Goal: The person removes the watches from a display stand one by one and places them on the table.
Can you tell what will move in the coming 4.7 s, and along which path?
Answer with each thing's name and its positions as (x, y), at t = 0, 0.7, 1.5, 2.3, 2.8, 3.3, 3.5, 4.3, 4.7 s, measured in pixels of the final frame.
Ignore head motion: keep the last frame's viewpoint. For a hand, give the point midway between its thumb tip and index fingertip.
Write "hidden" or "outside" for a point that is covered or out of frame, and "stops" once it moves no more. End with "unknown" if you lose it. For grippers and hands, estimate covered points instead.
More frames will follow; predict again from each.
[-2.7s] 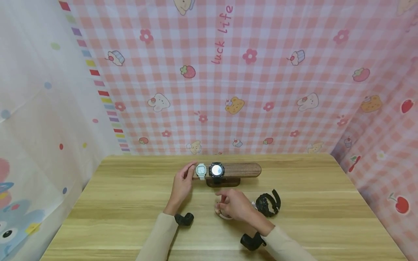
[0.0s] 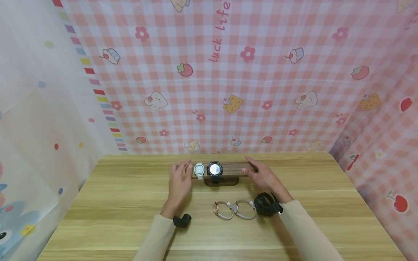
pale mint digital watch: (199, 170) (199, 169) (198, 169) (193, 170) (189, 170) (186, 173) (187, 175) (196, 188) (200, 194)
left hand: (192, 161) (202, 166) (203, 166) (198, 167) (194, 167) (191, 168) (191, 170) (201, 183) (205, 190)

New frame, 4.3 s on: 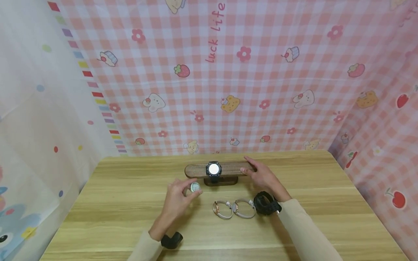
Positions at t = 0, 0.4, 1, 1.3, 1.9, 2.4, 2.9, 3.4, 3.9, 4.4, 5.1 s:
pale mint digital watch: (195, 188) (199, 193) (204, 203) (204, 204) (207, 207) (206, 207) (206, 208) (199, 209) stops
left hand: (200, 183) (204, 190) (208, 198) (209, 200) (212, 204) (212, 205) (212, 204) (208, 191) (209, 175) (212, 165) (216, 167)

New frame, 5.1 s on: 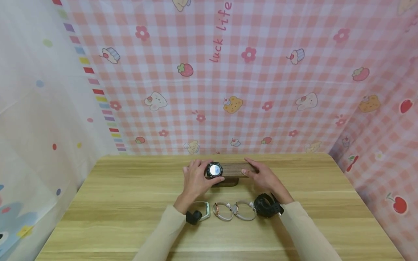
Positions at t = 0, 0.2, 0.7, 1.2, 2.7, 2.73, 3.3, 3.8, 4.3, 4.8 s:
black round-faced sports watch: (214, 170) (214, 171) (214, 170) (211, 171) (198, 172) (197, 172) (192, 172) (187, 173) (183, 175) (180, 181)
left hand: (217, 168) (217, 168) (216, 168) (215, 168) (201, 169) (201, 169) (196, 170) (192, 170) (188, 172) (185, 179)

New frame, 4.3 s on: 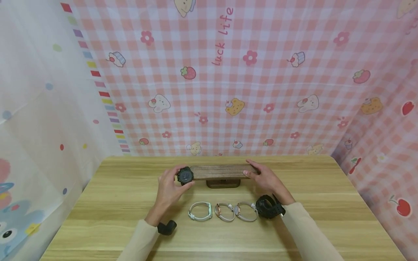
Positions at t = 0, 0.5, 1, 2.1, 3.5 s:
black round-faced sports watch: (185, 175) (182, 182) (180, 188) (175, 203) (179, 208)
left hand: (190, 173) (188, 179) (186, 183) (181, 198) (186, 204)

